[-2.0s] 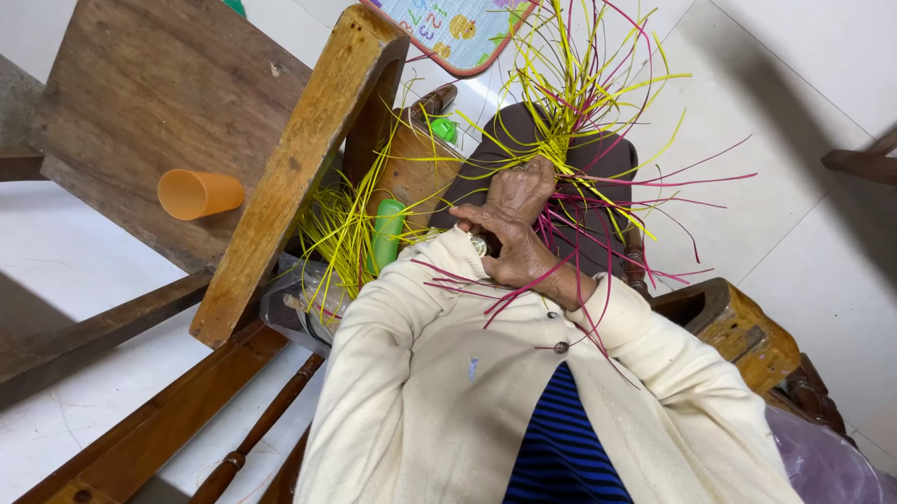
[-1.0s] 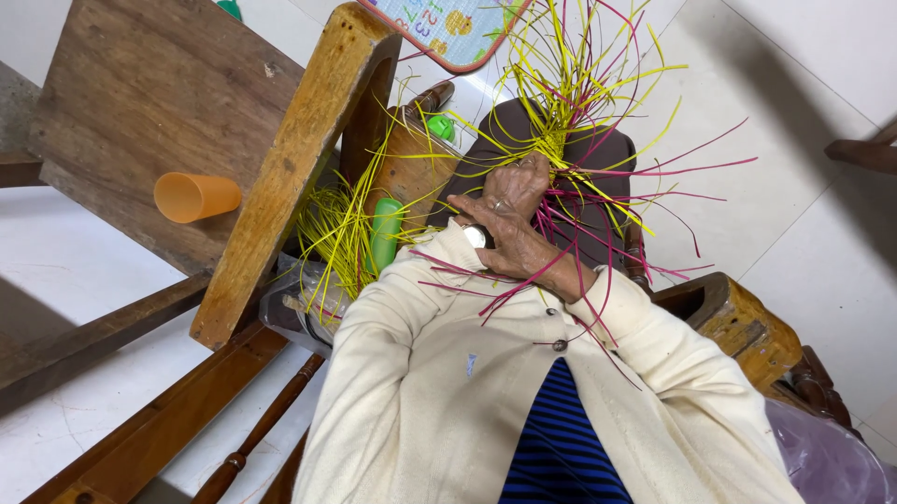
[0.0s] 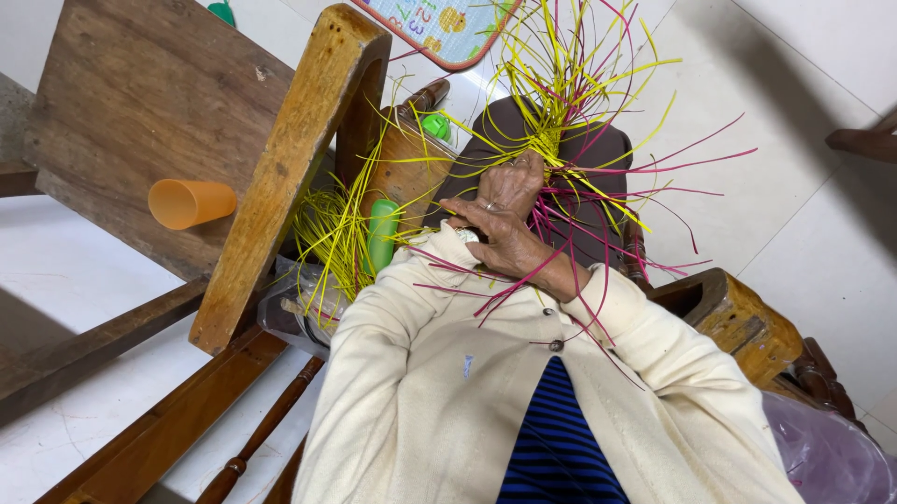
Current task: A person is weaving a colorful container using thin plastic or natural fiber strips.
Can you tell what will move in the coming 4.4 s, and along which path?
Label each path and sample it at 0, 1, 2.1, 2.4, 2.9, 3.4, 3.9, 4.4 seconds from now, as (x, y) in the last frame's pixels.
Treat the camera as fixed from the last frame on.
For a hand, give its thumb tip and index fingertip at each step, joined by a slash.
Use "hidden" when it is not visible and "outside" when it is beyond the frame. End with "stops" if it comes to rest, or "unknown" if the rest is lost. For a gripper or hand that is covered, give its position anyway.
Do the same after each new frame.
yellow and magenta partly woven basket: (545, 144) (533, 147) (530, 152) stops
left hand: (523, 169)/(527, 155) (512, 171)/(518, 170) (497, 176)/(506, 173) (501, 181)/(503, 185) (502, 184)/(505, 184) (502, 178)/(507, 179) (505, 181)/(508, 182) (497, 179)/(505, 180)
right hand: (459, 248)/(443, 206) (530, 158)/(517, 144) (506, 167)/(494, 153) (499, 168)/(497, 166) (515, 203)/(523, 207) (522, 202)/(524, 213) (527, 169)/(529, 175) (526, 149)/(521, 154)

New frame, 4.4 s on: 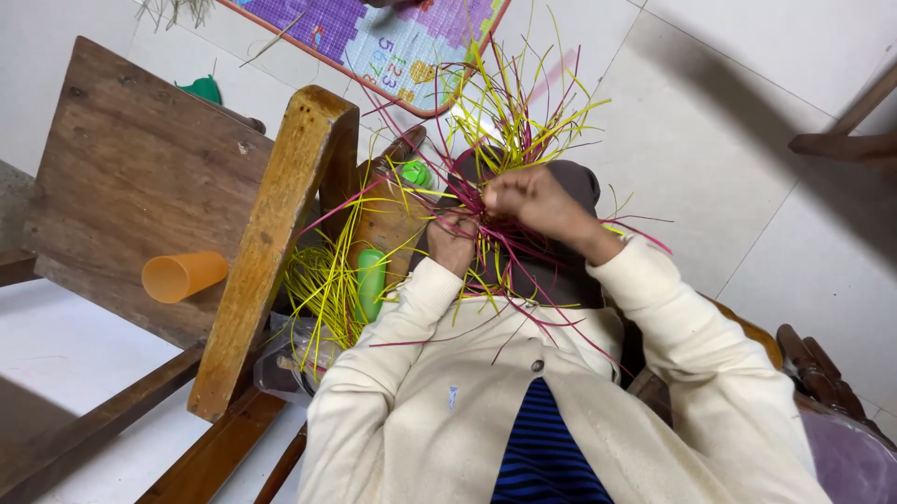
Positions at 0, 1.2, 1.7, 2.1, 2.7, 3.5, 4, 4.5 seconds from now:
right hand: (488, 200)/(485, 204) (492, 223)/(486, 225) (484, 224)/(484, 223) (502, 230)/(499, 237) (489, 220)/(490, 221) (470, 162)/(464, 176) (481, 213)/(479, 209) (465, 205)/(470, 206)

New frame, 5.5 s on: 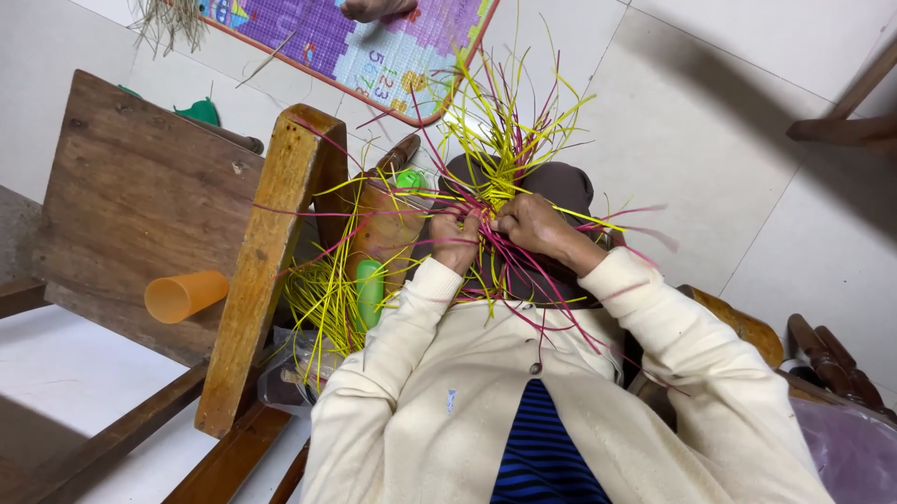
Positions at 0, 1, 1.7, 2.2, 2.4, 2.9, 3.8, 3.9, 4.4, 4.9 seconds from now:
right hand: (501, 226)/(505, 233) (494, 208)/(492, 205) (496, 224)/(497, 224) (504, 219)/(501, 230) (500, 211)/(498, 219) (493, 207)/(490, 201) (505, 204)/(511, 202) (498, 217)/(499, 208) (502, 231)/(507, 233) (490, 214)/(480, 206)

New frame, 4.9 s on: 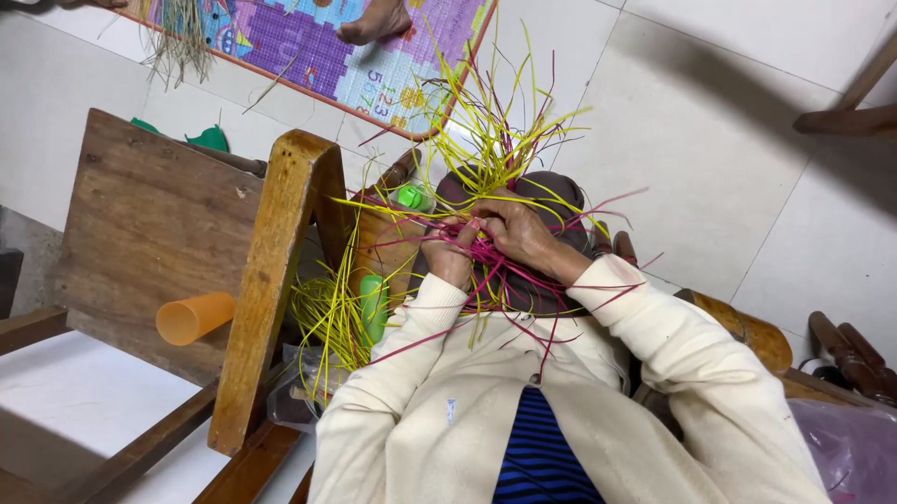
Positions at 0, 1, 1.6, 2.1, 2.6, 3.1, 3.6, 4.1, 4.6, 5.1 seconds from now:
left hand: (478, 222)/(466, 219) (480, 225)/(472, 225) (469, 234)/(473, 231) (471, 227)/(481, 226) (468, 231)/(473, 225) (471, 230)/(471, 228) (468, 233)/(471, 233) (467, 237)/(470, 239) (472, 232)/(472, 238) (466, 228)/(464, 231)
right hand: (483, 222)/(472, 215) (455, 321)/(444, 318) (496, 228)/(509, 219) (458, 199)/(458, 210) (489, 220)/(489, 222) (454, 210)/(462, 208) (463, 230)/(468, 227) (476, 220)/(473, 216) (482, 231)/(487, 230) (465, 220)/(475, 214)

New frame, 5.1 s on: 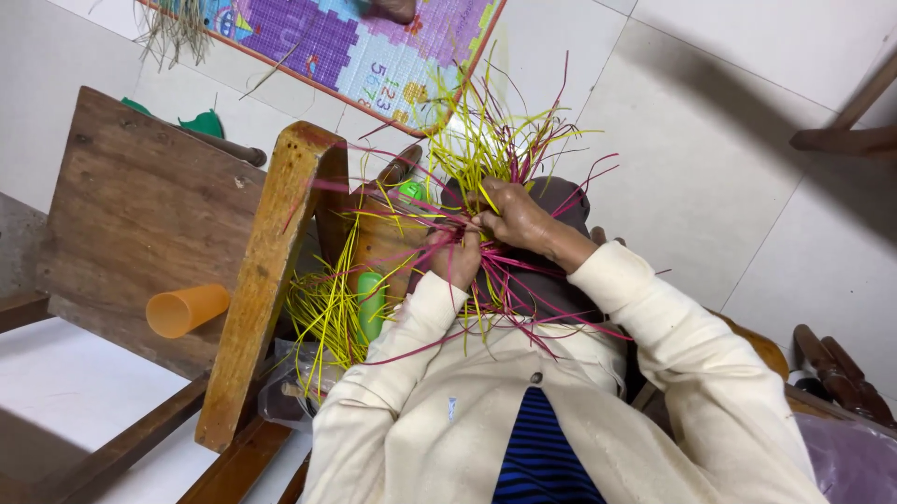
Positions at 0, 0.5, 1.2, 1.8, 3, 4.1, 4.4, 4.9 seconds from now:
left hand: (471, 230)/(468, 232) (474, 229)/(475, 229) (478, 227)/(470, 227) (474, 221)/(473, 230) (454, 212)/(453, 215) (432, 240)/(437, 202) (448, 213)/(458, 206) (476, 224)/(478, 231)
right hand: (473, 223)/(483, 218) (493, 223)/(493, 225) (482, 219)/(480, 218) (597, 174)/(574, 186) (485, 235)/(492, 192) (498, 225)/(506, 224) (495, 193)/(493, 190) (492, 207)/(490, 194)

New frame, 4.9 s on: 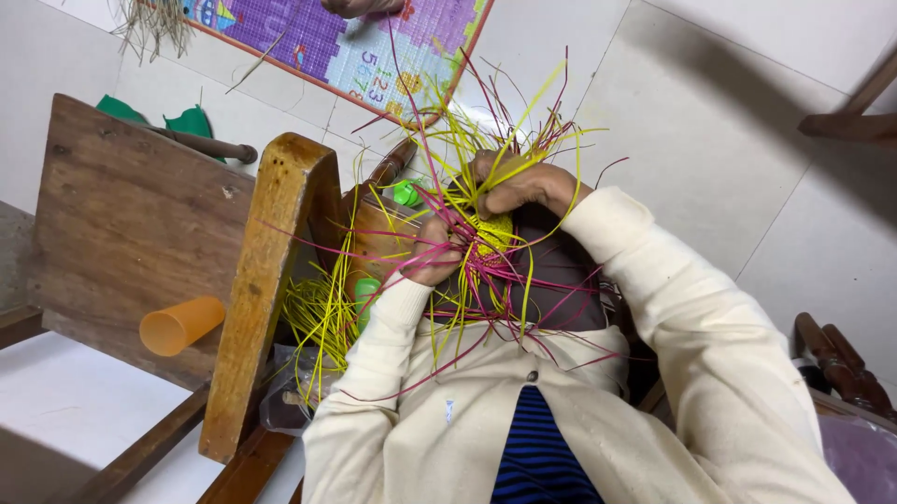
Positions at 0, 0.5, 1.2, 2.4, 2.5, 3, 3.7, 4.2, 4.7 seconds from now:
yellow and magenta partly woven basket: (488, 232) (491, 236) (490, 237) (487, 235) (484, 233) (482, 232) (484, 227) (483, 222) (481, 213)
left hand: (471, 227)/(473, 234) (481, 232)/(488, 224) (477, 239)/(480, 221) (462, 275)/(452, 267) (464, 269)/(454, 260) (452, 257)/(452, 258) (454, 264)/(465, 230) (452, 210)/(460, 212) (455, 218)/(460, 220)
right hand: (487, 214)/(485, 199) (479, 212)/(483, 211) (475, 223)/(489, 219) (500, 228)/(509, 222) (489, 237)/(482, 233) (476, 265)/(479, 245) (487, 276)/(487, 266) (484, 270)/(487, 266) (482, 268)/(484, 266)

